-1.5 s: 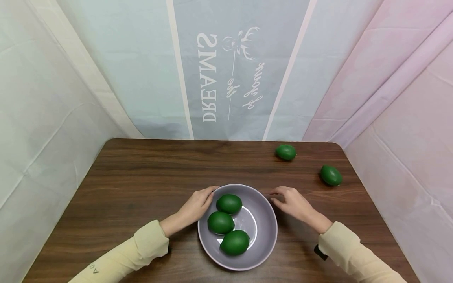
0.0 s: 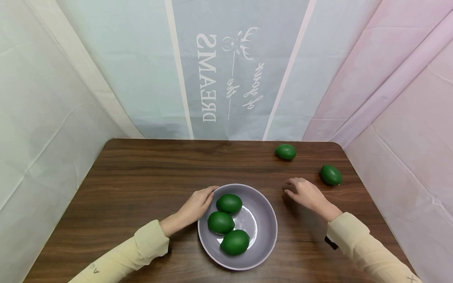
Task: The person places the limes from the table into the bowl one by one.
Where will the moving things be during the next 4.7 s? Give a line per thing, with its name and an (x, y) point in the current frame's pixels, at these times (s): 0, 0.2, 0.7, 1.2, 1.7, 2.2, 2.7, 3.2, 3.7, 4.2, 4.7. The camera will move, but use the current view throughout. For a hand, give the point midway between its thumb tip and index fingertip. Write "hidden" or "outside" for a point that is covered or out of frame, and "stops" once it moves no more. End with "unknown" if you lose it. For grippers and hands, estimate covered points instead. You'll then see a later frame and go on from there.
right hand: (290, 188) (293, 186) (300, 185) (307, 183) (313, 179) (320, 174) (325, 171) (329, 169) (331, 167) stops

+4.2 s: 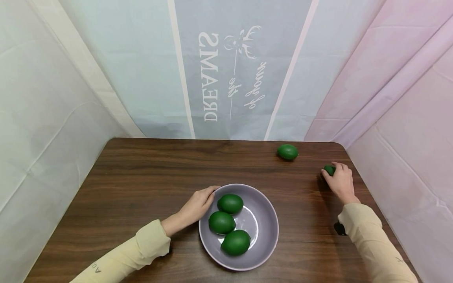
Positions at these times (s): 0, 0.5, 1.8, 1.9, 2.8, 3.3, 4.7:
green lime: (332, 175) (332, 174) (328, 174) (328, 174) (322, 173) (319, 173) (310, 174)
right hand: (335, 167) (335, 168) (332, 170) (331, 170) (325, 169) (322, 170) (312, 171)

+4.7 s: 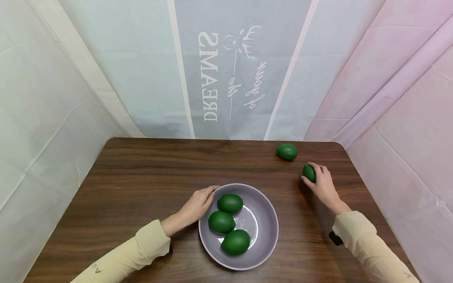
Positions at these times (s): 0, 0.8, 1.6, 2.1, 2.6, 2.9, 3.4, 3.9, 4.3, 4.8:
green lime: (310, 174) (308, 175) (302, 177) (297, 177) (294, 179) (292, 179) (288, 180) (283, 183) (280, 185) (277, 189)
right hand: (311, 171) (308, 172) (302, 174) (297, 175) (293, 176) (291, 177) (287, 178) (282, 181) (278, 184) (274, 188)

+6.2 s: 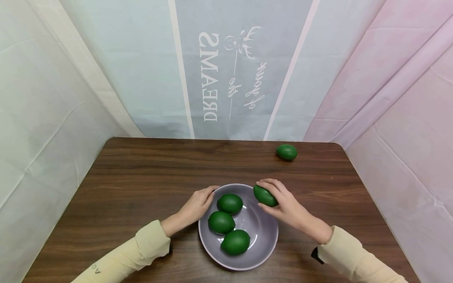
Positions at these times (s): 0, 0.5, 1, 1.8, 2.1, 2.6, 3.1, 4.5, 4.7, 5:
green lime: (266, 196) (262, 201) (258, 206) (253, 211) stops
right hand: (262, 196) (258, 202) (254, 209) (251, 214) (249, 218) (249, 220) (249, 221) (258, 198) (259, 196) (261, 194)

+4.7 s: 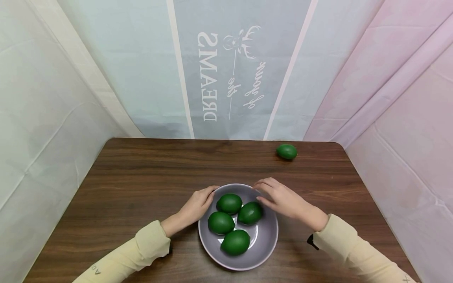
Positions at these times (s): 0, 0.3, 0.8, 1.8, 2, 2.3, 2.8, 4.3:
right hand: (259, 196) (261, 193) (265, 189) (275, 181) (277, 180) (281, 176) (285, 170) (292, 160)

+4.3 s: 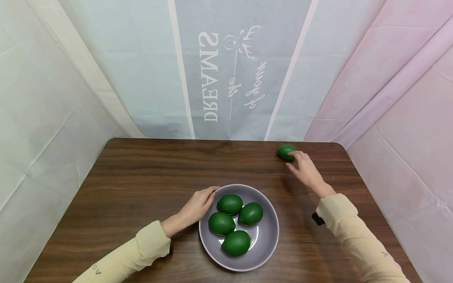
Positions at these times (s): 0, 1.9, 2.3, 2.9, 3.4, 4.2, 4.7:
right hand: (293, 159) (294, 151) (294, 150) (292, 150) (290, 150) (285, 154) (286, 155)

